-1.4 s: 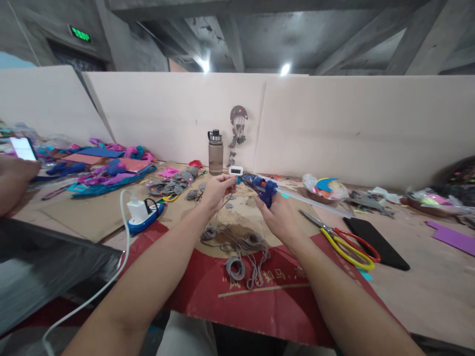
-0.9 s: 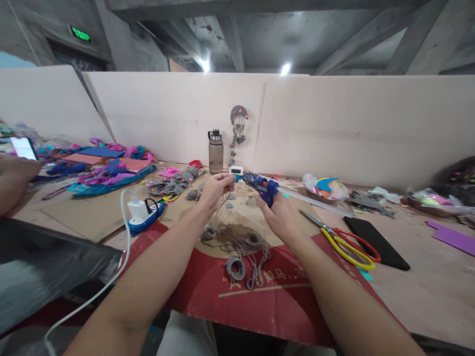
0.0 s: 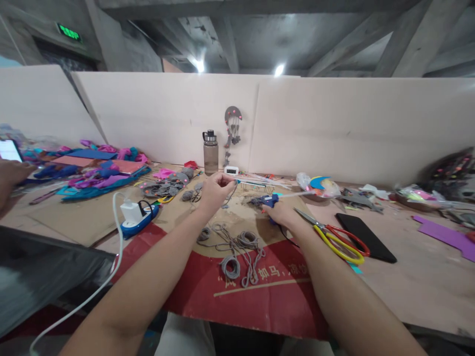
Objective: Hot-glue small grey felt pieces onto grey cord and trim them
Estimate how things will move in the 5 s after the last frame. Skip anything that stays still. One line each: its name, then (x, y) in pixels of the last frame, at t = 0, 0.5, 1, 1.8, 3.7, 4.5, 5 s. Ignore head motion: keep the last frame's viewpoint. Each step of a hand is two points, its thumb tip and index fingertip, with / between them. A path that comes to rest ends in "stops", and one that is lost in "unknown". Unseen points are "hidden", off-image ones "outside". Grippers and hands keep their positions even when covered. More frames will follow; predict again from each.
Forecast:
blue hot glue gun: (265, 201) (279, 206) hidden hidden hidden (260, 178) (258, 179)
grey cord with small teal felt piece: (237, 183) (245, 189) (249, 189) (250, 193) (233, 176) stops
left hand: (235, 183)/(234, 183) (244, 190)/(243, 186) (247, 189)/(246, 187) (249, 193)/(250, 192) (232, 175)/(229, 176) stops
right hand: (264, 205)/(273, 212) (245, 194)/(253, 190) (254, 191)/(255, 191) (256, 189)/(252, 192) unknown

